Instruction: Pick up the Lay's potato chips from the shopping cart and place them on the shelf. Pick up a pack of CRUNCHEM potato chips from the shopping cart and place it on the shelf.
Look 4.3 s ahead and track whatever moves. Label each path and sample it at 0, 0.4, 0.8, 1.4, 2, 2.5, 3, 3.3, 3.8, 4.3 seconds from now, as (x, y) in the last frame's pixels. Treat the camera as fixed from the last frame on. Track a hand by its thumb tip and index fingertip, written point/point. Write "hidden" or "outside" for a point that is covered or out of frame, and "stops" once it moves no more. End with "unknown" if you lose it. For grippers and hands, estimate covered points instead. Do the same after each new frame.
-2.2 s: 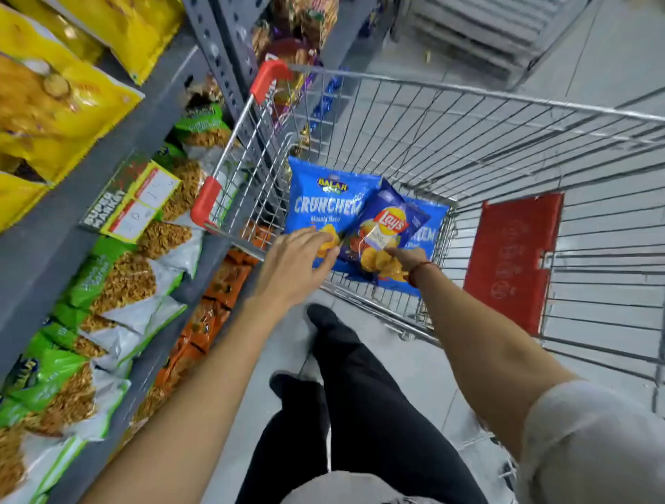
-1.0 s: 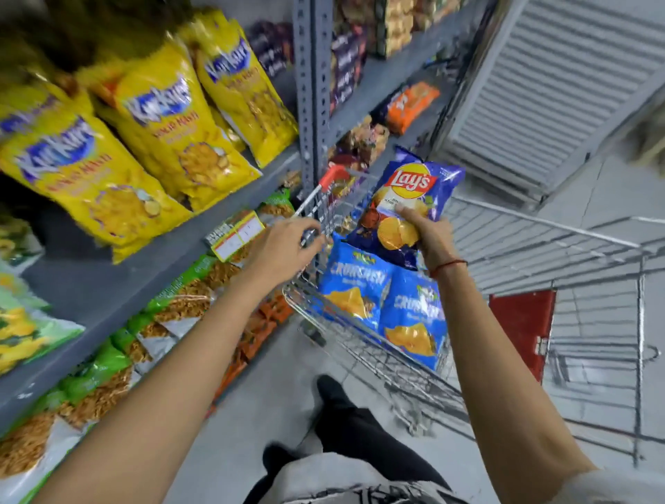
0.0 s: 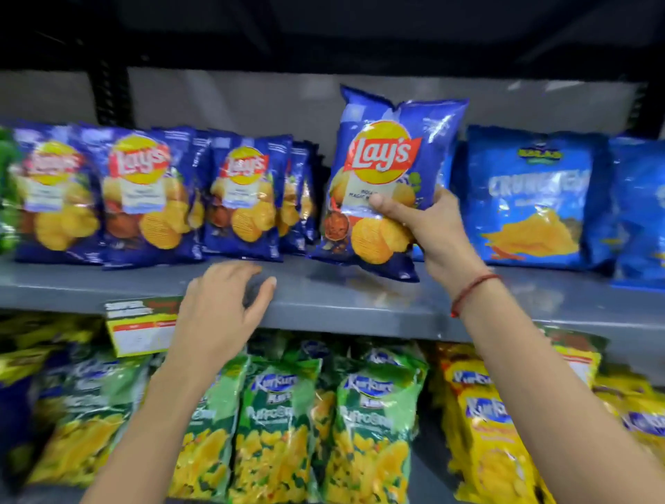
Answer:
dark blue Lay's chips bag: (378, 187) (264, 196) (256, 208) stops
left hand: (273, 280)/(257, 275) (259, 281)/(252, 294) (254, 284)/(254, 295) (425, 307)/(418, 309) outside outside outside outside outside outside
right hand: (369, 206)/(381, 185) (256, 210)/(278, 193) (248, 214)/(283, 196) (503, 278)/(522, 262) outside outside outside outside outside outside

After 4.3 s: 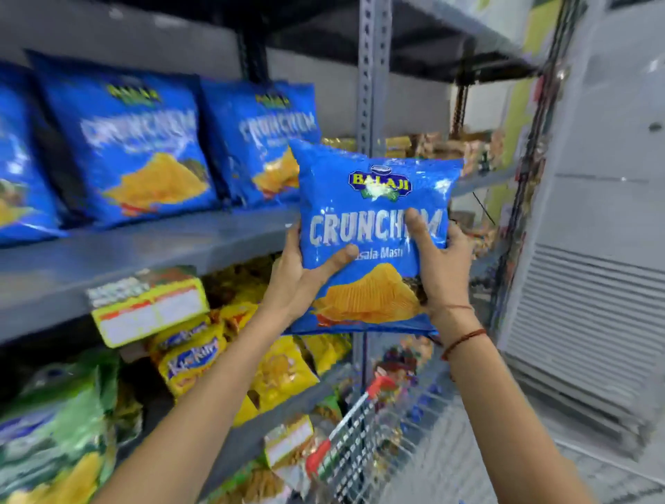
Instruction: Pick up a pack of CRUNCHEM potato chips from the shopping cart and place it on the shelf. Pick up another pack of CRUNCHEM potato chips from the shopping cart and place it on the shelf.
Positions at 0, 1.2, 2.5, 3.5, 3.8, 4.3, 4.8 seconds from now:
blue Balaji Crunchem chips bag: (372, 243) (145, 150) hidden hidden hidden (151, 156) (151, 156)
blue Balaji Crunchem chips bag: hidden hidden outside outside (473, 437) (389, 232) outside
left hand: (350, 252)/(324, 227) (127, 155)/(76, 144) outside outside (451, 461)/(428, 420) (355, 286)/(335, 243) outside
right hand: (407, 212)/(408, 217) (184, 122)/(213, 130) outside outside (483, 461)/(494, 448) (399, 250)/(416, 229) (24, 124)/(72, 96)

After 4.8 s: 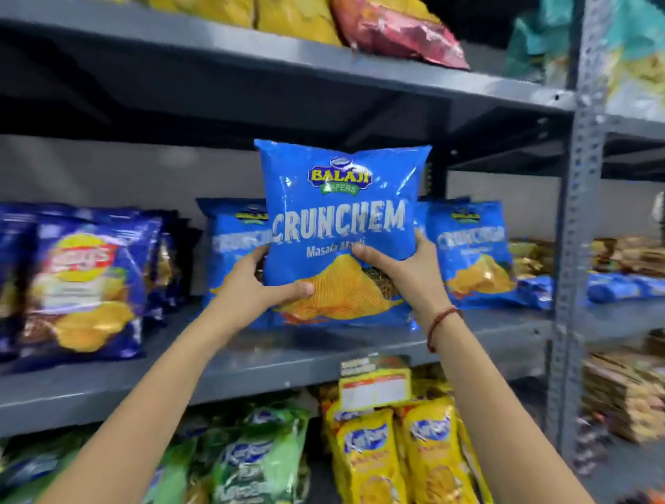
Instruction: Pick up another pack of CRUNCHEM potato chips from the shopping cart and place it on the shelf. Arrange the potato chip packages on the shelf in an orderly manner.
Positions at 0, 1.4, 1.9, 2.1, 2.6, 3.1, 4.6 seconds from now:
dark blue Lay's chips bag: (83, 289) (100, 287) (79, 279) (76, 284) (61, 287) stops
blue Balaji Crunchem chips bag: (339, 235) (250, 270) (250, 270) (250, 270) (250, 270) (255, 256) (257, 261)
left hand: (317, 290)/(289, 250) (43, 365)/(16, 304) (39, 355)/(6, 333) (25, 356)/outside (215, 261)/(184, 234) (235, 234)/(205, 227) (371, 254)/(331, 229)
right hand: (353, 252)/(369, 231) (71, 344)/(137, 265) (65, 335)/(114, 249) (65, 325)/(126, 245) (274, 249)/(309, 233) (275, 225)/(300, 225) (408, 231)/(420, 227)

